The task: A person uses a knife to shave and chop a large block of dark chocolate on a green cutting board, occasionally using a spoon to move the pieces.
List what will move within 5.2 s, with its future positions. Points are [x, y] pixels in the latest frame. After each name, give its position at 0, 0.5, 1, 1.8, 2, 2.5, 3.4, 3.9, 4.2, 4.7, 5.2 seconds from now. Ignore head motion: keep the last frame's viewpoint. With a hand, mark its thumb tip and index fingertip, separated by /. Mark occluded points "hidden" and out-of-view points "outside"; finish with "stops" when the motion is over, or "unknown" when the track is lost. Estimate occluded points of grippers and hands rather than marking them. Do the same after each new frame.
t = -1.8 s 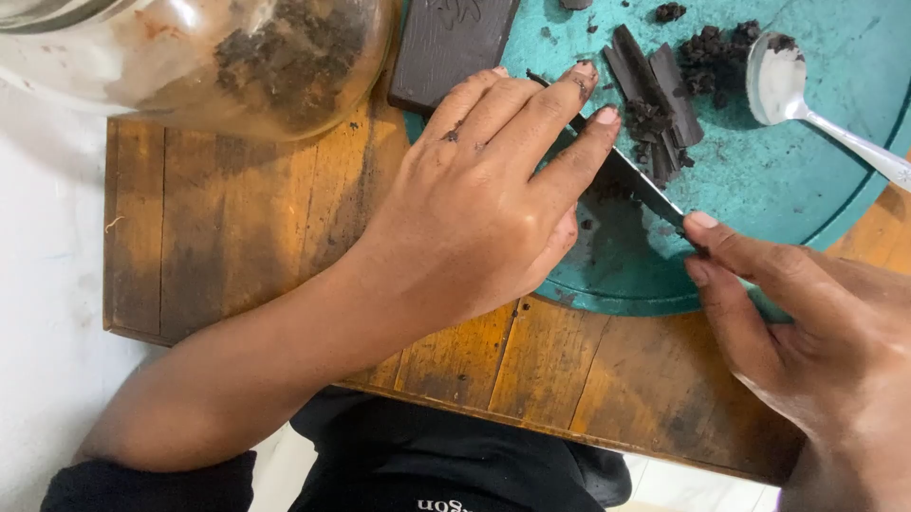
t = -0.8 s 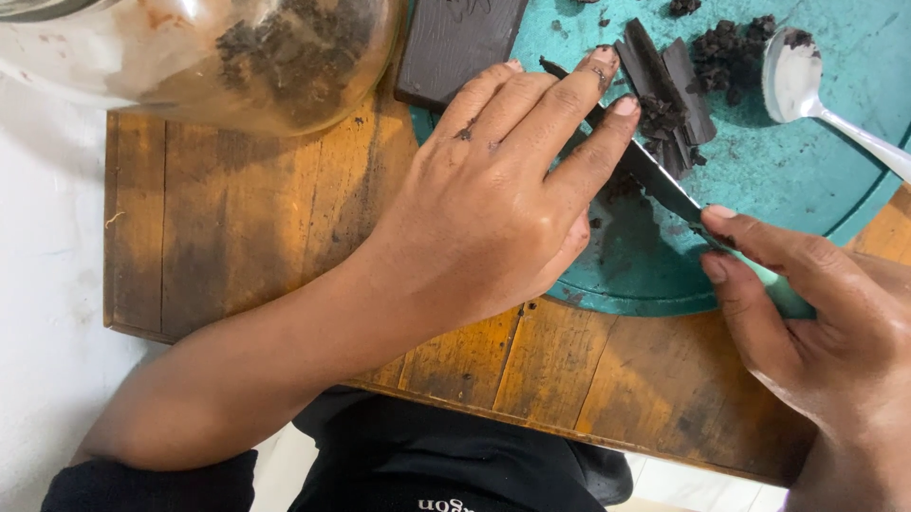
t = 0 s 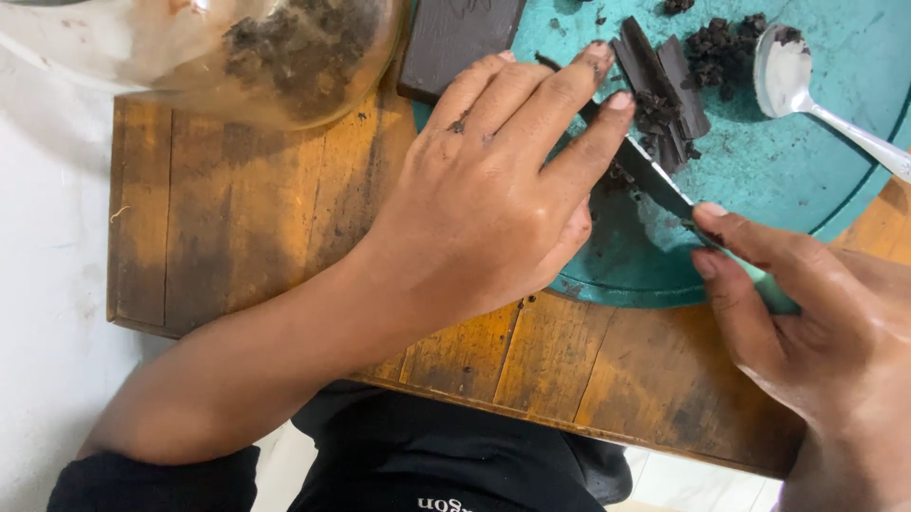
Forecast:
knife with green handle: [666, 192] [653, 192] [651, 200] [647, 205] [643, 204] [665, 198] [666, 189] [670, 181] [679, 183] [671, 179] [684, 174]
left hand: [587, 161]/[621, 105] [570, 173]/[606, 109] [576, 173]/[602, 115] [576, 175]/[599, 118] [574, 177]/[591, 123] [570, 161]/[612, 110] [581, 170]/[614, 106] [582, 173]/[620, 106] [577, 174]/[632, 97] [576, 182]/[630, 95] [577, 186]/[639, 89]
right hand: [710, 245]/[716, 213] [693, 253]/[699, 211] [691, 263]/[696, 220] [688, 265]/[690, 226] [682, 268]/[683, 224] [704, 254]/[718, 222] [707, 241]/[712, 211] [706, 244]/[705, 210] [715, 238]/[720, 201] [711, 240]/[711, 225] [720, 237]/[729, 216]

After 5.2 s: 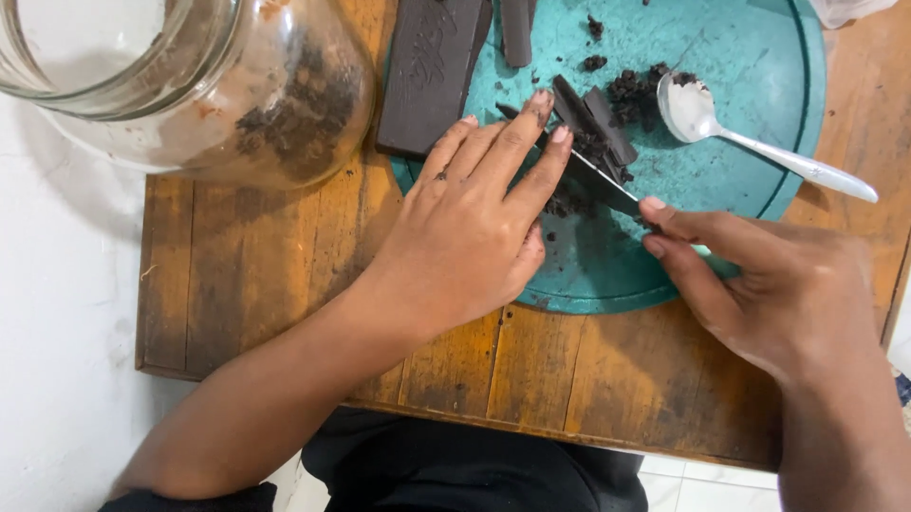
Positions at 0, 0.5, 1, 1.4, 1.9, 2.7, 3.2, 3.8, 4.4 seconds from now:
knife with green handle: [619, 198] [631, 198] [622, 202] [628, 203] [601, 211] [590, 226] [603, 223] [609, 209] [611, 198]
left hand: [533, 215]/[565, 135] [539, 216]/[572, 140] [546, 225]/[567, 143] [539, 213]/[564, 144] [529, 219]/[550, 149] [518, 256]/[542, 157] [512, 249]/[543, 153] [507, 228]/[539, 152] [517, 244]/[540, 146]
right hand: [656, 247]/[661, 228] [664, 247]/[670, 207] [661, 249]/[662, 216] [664, 246]/[668, 216] [642, 254]/[639, 235] [614, 288]/[617, 280] [632, 279]/[638, 250] [645, 263]/[638, 216] [655, 257]/[640, 224]

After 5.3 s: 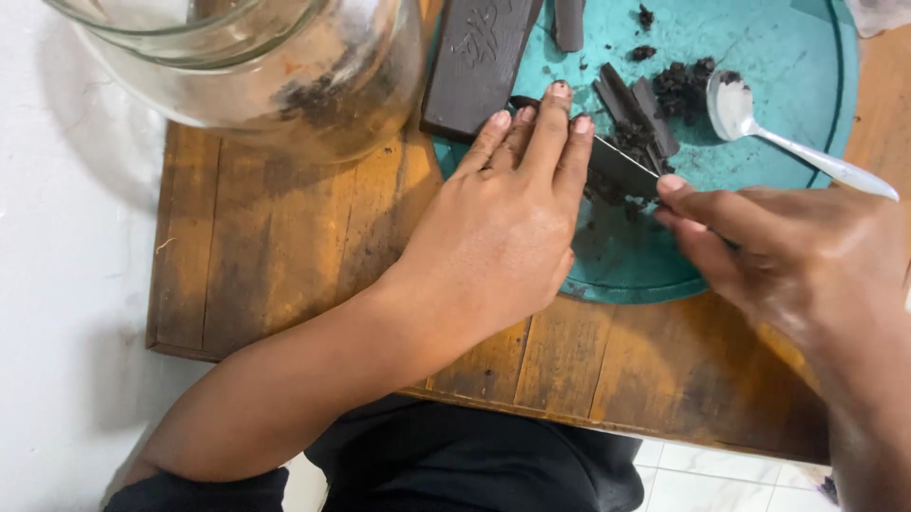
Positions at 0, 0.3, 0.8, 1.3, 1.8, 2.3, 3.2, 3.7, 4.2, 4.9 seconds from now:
knife with green handle: [641, 179] [645, 180] [653, 176] [667, 204] [676, 211] [678, 187] [772, 183] [754, 217] [726, 277] [718, 309]
small dark chocolate stick: [611, 102] [611, 102] [611, 102] [611, 102] [611, 102] [611, 102] [611, 102] [611, 102] [612, 128] [605, 145]
left hand: [563, 237]/[587, 120] [573, 236]/[594, 121] [575, 235]/[601, 123] [573, 244]/[618, 138] [572, 252]/[620, 144] [565, 244]/[609, 139] [590, 194]/[637, 129] [570, 186]/[598, 124] [574, 185]/[596, 107] [578, 139]/[601, 117]
right hand: [676, 223]/[671, 196] [676, 223]/[675, 193] [680, 228]/[678, 195] [707, 241]/[711, 196] [717, 275]/[714, 223] [730, 246]/[725, 216] [812, 255]/[858, 209] [798, 289]/[829, 247] [810, 382]/[801, 312] [788, 373]/[781, 359]

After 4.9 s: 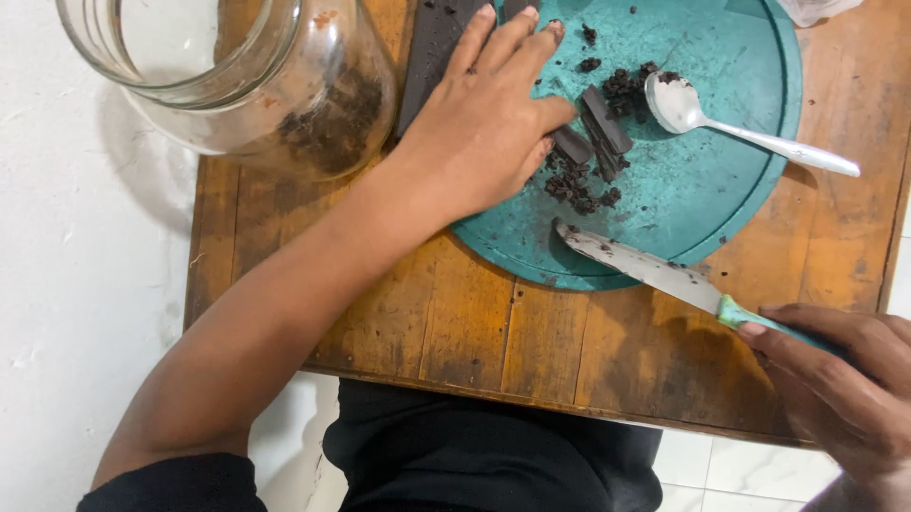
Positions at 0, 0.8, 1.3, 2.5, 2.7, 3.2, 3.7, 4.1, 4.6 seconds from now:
knife with green handle: [686, 286] [685, 265] [691, 272] [606, 198] [583, 204] [585, 194] [592, 195] [604, 189] [620, 168]
small dark chocolate stick: [569, 144] [511, 183] [514, 172] [485, 194] [485, 194] [485, 194] hidden hidden hidden
left hand: [541, 140]/[559, 119] [478, 174]/[475, 208] [489, 174]/[485, 188] [558, 103]/[559, 108] [552, 95]/[548, 106] [556, 93]/[548, 95] [551, 91]/[533, 104] [552, 86]/[534, 100] [542, 78]/[524, 108]
right hand: [758, 342]/[747, 328] [729, 313]/[761, 303] [737, 331]/[774, 289] [657, 271]/[654, 232] [628, 291]/[620, 238] [620, 266]/[614, 229] [623, 265]/[623, 231] [644, 248]/[632, 221] [659, 233]/[667, 189]

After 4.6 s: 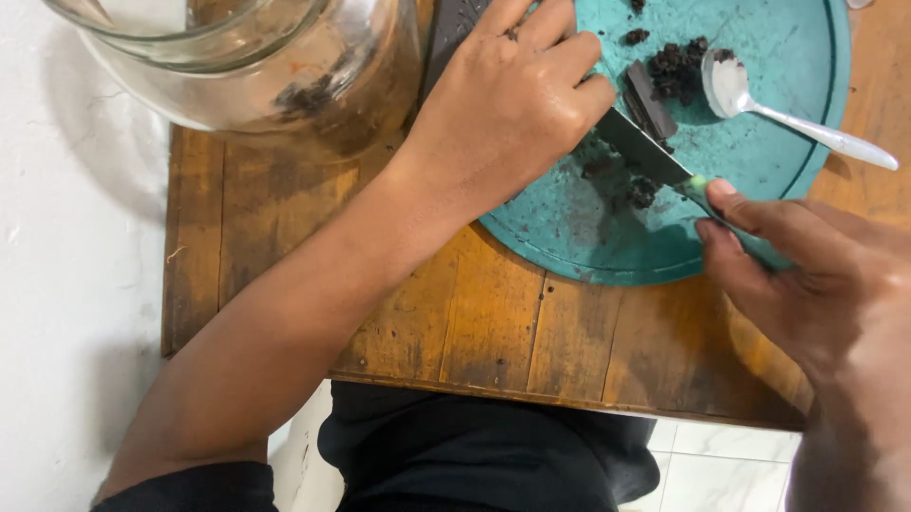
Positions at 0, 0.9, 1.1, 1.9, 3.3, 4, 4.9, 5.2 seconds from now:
knife with green handle: [665, 166] [688, 188] [688, 186] [666, 201] [685, 173] [688, 182] [675, 195] [672, 194]
left hand: [587, 61]/[565, 95] [619, 98]/[614, 102] [615, 82]/[597, 108] [596, 76]/[572, 127] [597, 86]/[581, 105] [590, 76]/[568, 121] [575, 84]/[562, 126] [568, 78]/[558, 128]
right hand: [703, 238]/[717, 192] [728, 246]/[740, 212] [729, 243]/[745, 215] [699, 261]/[707, 234] [726, 232]/[746, 195] [722, 246]/[750, 199] [712, 256]/[735, 221] [706, 255]/[726, 223]

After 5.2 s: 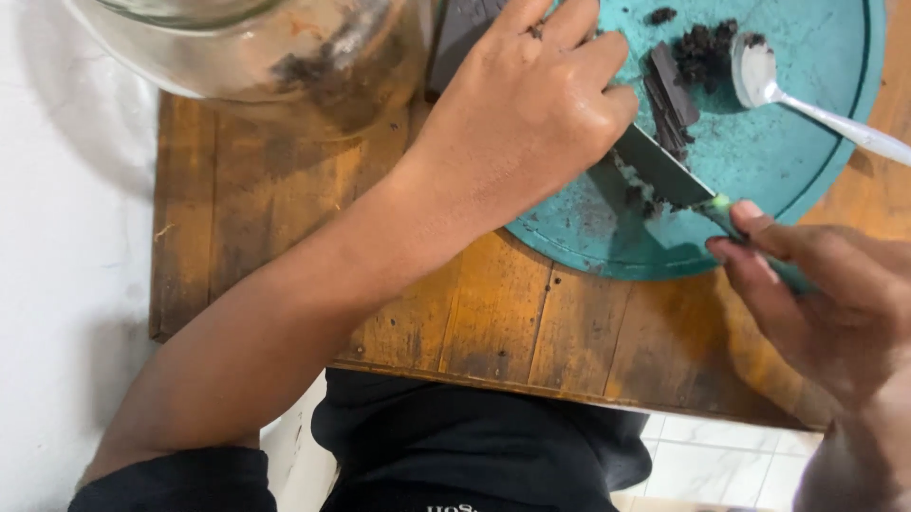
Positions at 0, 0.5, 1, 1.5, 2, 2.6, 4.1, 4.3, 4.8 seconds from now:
knife with green handle: [688, 188] [668, 191] [685, 207] [690, 207] [672, 207] [693, 199] [698, 199] [714, 192] [709, 204]
left hand: [587, 59]/[573, 114] [591, 63]/[574, 102] [611, 70]/[589, 124] [607, 73]/[584, 128] [588, 75]/[579, 134] [607, 74]/[589, 116] [620, 84]/[598, 119] [615, 73]/[610, 115] [630, 115]/[616, 139]
right hand: [720, 253]/[743, 221] [693, 248]/[711, 227] [715, 271]/[733, 243] [719, 274]/[748, 251] [701, 254]/[713, 244] [732, 268]/[752, 218] [739, 256]/[762, 221] [783, 230]/[792, 201] [768, 231]/[789, 211]

